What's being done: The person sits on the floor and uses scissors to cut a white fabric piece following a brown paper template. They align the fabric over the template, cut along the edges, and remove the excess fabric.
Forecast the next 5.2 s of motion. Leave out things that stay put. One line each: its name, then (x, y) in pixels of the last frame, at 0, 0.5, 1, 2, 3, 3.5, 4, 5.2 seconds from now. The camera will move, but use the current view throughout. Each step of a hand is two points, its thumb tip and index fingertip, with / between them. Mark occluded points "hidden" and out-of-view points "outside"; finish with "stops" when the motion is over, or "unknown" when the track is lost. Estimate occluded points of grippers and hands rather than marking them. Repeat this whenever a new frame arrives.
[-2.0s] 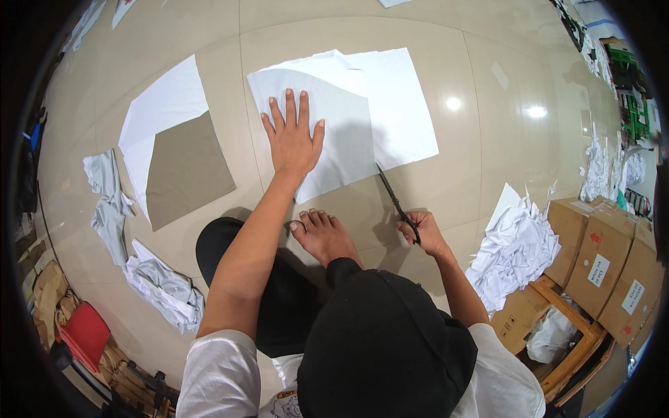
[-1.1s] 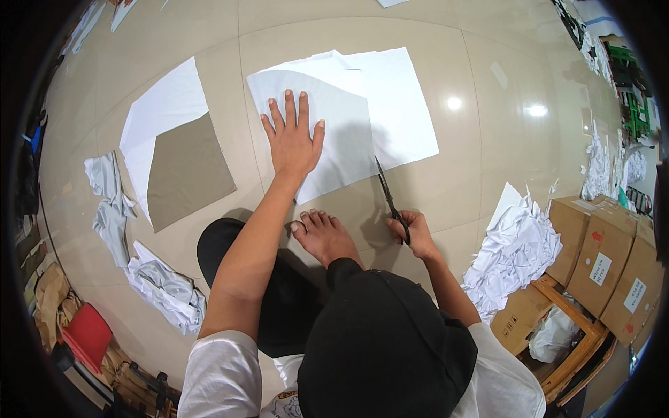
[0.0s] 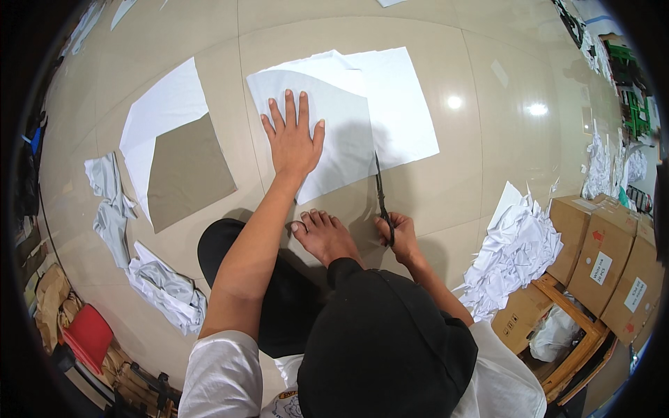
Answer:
black scissors: (382, 201) (380, 200) (380, 200) (378, 189) (377, 176) (378, 173) (376, 164) (375, 153)
right hand: (375, 218)/(380, 228) (373, 219)/(377, 228) (373, 217)/(376, 227) (370, 206)/(374, 216) (370, 193)/(375, 204) (371, 189)/(376, 201) (368, 180)/(374, 191) (366, 168)/(373, 182)

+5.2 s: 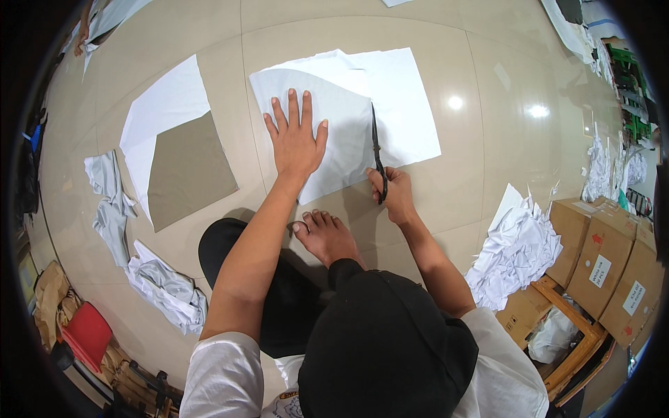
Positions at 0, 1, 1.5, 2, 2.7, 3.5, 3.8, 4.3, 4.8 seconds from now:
black scissors: (377, 154) (376, 145) (421, 149) (424, 150) (404, 197) (396, 187) (393, 185) stops
white excess fabric piece: (405, 110) (405, 110) (405, 110) (397, 121) (398, 162) stops
right hand: (368, 169)/(375, 183) (366, 159)/(373, 173) (405, 169)/(413, 177) (418, 175)/(425, 174) (398, 218)/(404, 224) (397, 207)/(407, 215) (395, 205)/(406, 213) (393, 204)/(403, 212) (391, 206)/(399, 214)

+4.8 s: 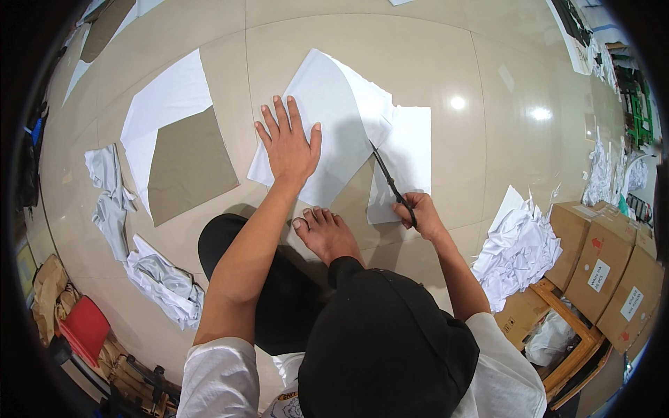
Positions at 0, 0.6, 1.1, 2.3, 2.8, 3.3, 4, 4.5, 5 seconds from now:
black scissors: (392, 185) (389, 187) (387, 180) (384, 177) (378, 169) (378, 170) (375, 158) (374, 158) (373, 149)
right hand: (392, 204)/(400, 213) (389, 207)/(395, 215) (384, 199)/(391, 208) (381, 195)/(388, 206) (375, 188)/(381, 199) (375, 190)/(380, 201) (369, 178)/(376, 189) (371, 181)/(377, 190) (368, 168)/(376, 180)

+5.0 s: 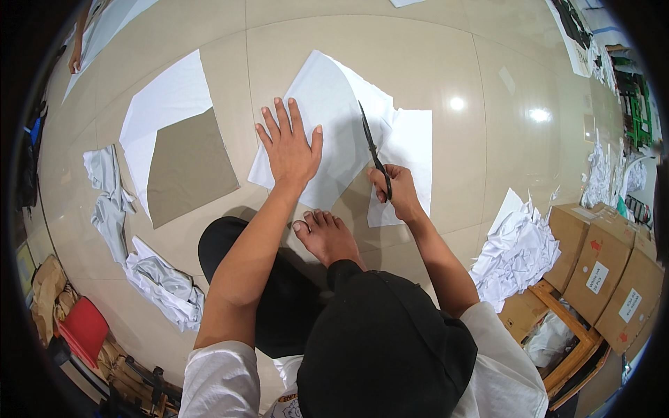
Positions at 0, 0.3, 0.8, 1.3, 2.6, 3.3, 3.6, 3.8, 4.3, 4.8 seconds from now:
black scissors: (373, 152) (373, 150) (372, 150) (371, 141) (368, 131) (370, 129) (369, 124) (368, 120) stops
right hand: (368, 171)/(376, 183) (367, 168)/(375, 180) (367, 171)/(375, 181) (365, 160)/(376, 173) (363, 150)/(373, 163) (366, 151)/(375, 162) (365, 144)/(376, 157) (364, 140)/(376, 153) (365, 139)/(378, 151) (369, 139)/(382, 149)

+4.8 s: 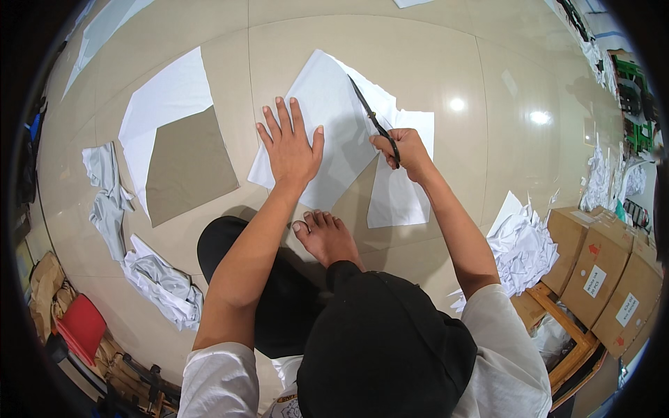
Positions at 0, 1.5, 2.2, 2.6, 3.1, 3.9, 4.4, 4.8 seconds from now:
black scissors: (373, 118) (371, 105) (371, 103) (367, 98) (368, 97) (366, 92) stops
right hand: (371, 140)/(384, 150) (369, 126)/(387, 136) (370, 126)/(388, 134) (367, 121)/(388, 128) (371, 119)/(390, 127) (372, 116)/(390, 121) (372, 113)/(391, 119) (369, 110)/(387, 115)

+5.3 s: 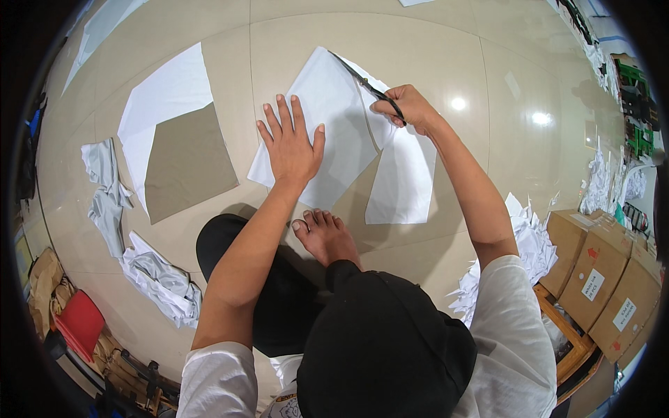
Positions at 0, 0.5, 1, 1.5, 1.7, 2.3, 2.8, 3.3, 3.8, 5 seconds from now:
black scissors: (367, 85) (365, 82) (368, 82) (395, 102) (408, 150) (529, 264) (457, 214) (452, 210) stops
light gray fabric panel with white backing: (320, 131) (320, 131) (320, 131) (320, 131) (320, 131) (316, 129) (329, 135) outside outside outside
white excess fabric piece: (401, 162) (401, 162) (401, 162) (407, 171) (408, 204) (501, 237) stops
brown template: (188, 163) (188, 163) (188, 163) (188, 163) (188, 163) (188, 163) (188, 163) (188, 163) (171, 169) (222, 145)
white fabric sheet: (164, 97) (164, 97) (164, 97) (164, 97) (164, 97) (164, 97) (164, 97) (164, 97) (153, 102) (189, 87)
right hand: (375, 109)/(393, 114) (371, 104)/(389, 111) (373, 103)/(389, 109) (393, 129)/(414, 137) (402, 173)/(419, 178) (514, 260)/(512, 266) (443, 219)/(454, 226) (442, 218)/(451, 223) (444, 216)/(452, 220) (442, 214)/(452, 218)

